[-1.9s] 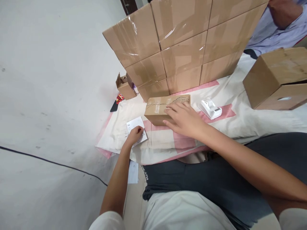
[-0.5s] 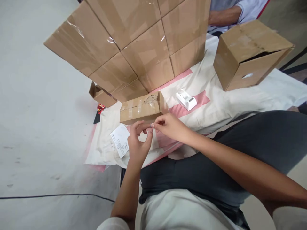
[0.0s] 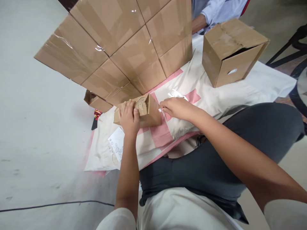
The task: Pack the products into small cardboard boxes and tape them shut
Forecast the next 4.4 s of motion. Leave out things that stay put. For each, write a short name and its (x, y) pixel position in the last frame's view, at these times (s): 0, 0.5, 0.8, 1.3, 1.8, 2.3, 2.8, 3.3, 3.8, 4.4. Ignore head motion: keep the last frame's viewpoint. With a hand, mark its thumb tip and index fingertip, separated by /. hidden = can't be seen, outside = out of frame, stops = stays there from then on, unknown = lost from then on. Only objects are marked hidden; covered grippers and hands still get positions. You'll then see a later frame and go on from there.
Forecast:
small taped cardboard box: (139, 112) (137, 115) (138, 115) (138, 114) (138, 113) (302, 48) (254, 69) (245, 61) (226, 45) hidden
small white label sticker: (160, 110) (152, 123) (153, 121) (246, 57) stops
left hand: (135, 109)/(134, 103) (131, 113)/(136, 107) (132, 114)/(136, 108) (132, 113)/(137, 108) (128, 117)/(128, 108) (145, 120)/(144, 114) (142, 120)/(142, 115) (144, 122)/(146, 118) (145, 123)/(146, 119) (144, 126)/(145, 122)
right hand: (163, 109)/(162, 111) (154, 123)/(157, 123) (153, 117)/(162, 113) (153, 116)/(158, 105) (147, 131)/(146, 104) unknown

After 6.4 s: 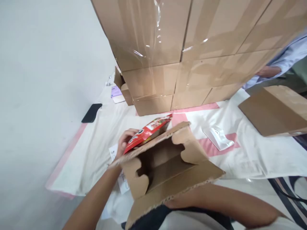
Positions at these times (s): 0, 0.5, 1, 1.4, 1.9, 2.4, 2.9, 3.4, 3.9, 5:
small cardboard box with torn flap edges: (166, 169) (196, 159) (192, 166) (206, 188) (205, 176) (197, 170) (194, 165) (184, 164) (192, 171) (185, 165)
red snack packet: (148, 133) (193, 133) hidden hidden hidden hidden hidden hidden hidden hidden
left hand: (136, 140)/(143, 134) (166, 133)/(161, 124) (110, 135)/(77, 129) (174, 150)/(168, 147) (179, 153)/(174, 150) (171, 158)/(175, 152) (171, 148)/(165, 149) (163, 155)/(159, 156) (170, 204)/(160, 180) (181, 176)/(174, 152)
right hand: (154, 196)/(160, 194) (217, 225)/(210, 226) (210, 181)/(201, 157) (231, 186)/(235, 164) (223, 176)/(236, 163) (217, 168)/(228, 160) (216, 168)/(228, 160) (221, 168)/(229, 164) (242, 195)/(213, 159) (206, 160)/(199, 148)

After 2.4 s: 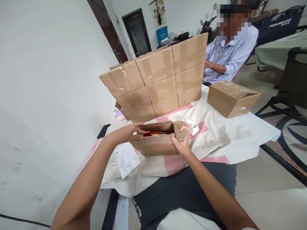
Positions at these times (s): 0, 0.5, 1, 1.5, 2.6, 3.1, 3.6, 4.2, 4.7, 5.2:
small cardboard box with torn flap edges: (158, 139) (157, 137) (155, 141) (152, 138) (154, 141) (152, 138) stops
left hand: (142, 135)/(147, 134) (144, 132)/(143, 135) (143, 140)/(142, 142) (139, 156)/(139, 151) (151, 147)/(148, 135) (158, 144)/(156, 130) (158, 144)/(156, 130) (158, 144)/(156, 130) (158, 144)/(156, 130) (160, 148)/(162, 140)
right hand: (171, 136)/(179, 131) (171, 137)/(180, 132) (173, 136)/(178, 133) (171, 139)/(164, 130) (165, 134)/(161, 128) (193, 121)/(194, 126) (191, 121)/(193, 126) (189, 120)/(193, 125) (190, 123)/(195, 124) (192, 124)/(196, 124)

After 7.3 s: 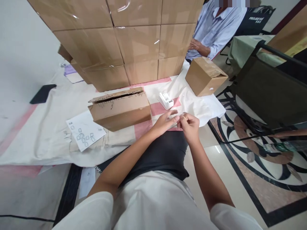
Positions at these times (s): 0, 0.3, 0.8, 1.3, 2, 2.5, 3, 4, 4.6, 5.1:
small cardboard box with torn flap edges: (121, 109) (121, 109) (121, 109) (120, 107) (120, 107) (124, 106) (121, 105) (123, 105) (123, 105) (125, 103)
strip of clear tape: (179, 116) (161, 122) (141, 128) (80, 116) (90, 101) (104, 102) (102, 103) stops
small white label sticker: hidden hidden hidden hidden hidden hidden hidden (92, 138) (80, 142) (108, 131)
left hand: (178, 113)/(179, 112) (161, 120)/(162, 121) (138, 124)/(139, 123) (82, 107)/(67, 98) (101, 107)/(91, 87) (103, 100)/(103, 94) (86, 135)/(87, 129) (93, 138)/(96, 134) (91, 136)/(89, 135) (104, 133)/(99, 129)
right hand: (180, 116)/(183, 127) (160, 123)/(167, 134) (139, 132)/(147, 141) (114, 107)/(115, 96) (114, 107)/(114, 95) (114, 106)/(113, 94) (114, 105)/(112, 93) (115, 105)/(115, 96) (116, 105)/(116, 97) (112, 132)/(112, 133)

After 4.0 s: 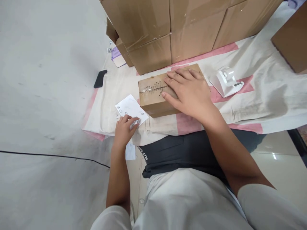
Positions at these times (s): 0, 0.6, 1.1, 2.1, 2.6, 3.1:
small white label sticker: (136, 122) (128, 125) (159, 124) (191, 116) (203, 117) (206, 121)
left hand: (137, 123)/(139, 119) (136, 122)/(135, 120) (153, 125)/(148, 119) (183, 119)/(184, 120) unknown
right hand: (164, 92)/(162, 80) (164, 92)/(164, 81) (164, 126)/(163, 128) (203, 116)/(194, 120) (211, 121)/(204, 124) (211, 126)/(204, 124)

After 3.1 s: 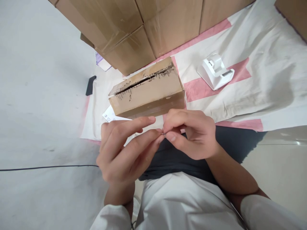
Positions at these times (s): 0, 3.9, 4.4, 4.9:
small white label sticker: (164, 134) (168, 138) (166, 137) (166, 136)
right hand: (164, 142)/(165, 136) (168, 143)/(172, 146) stops

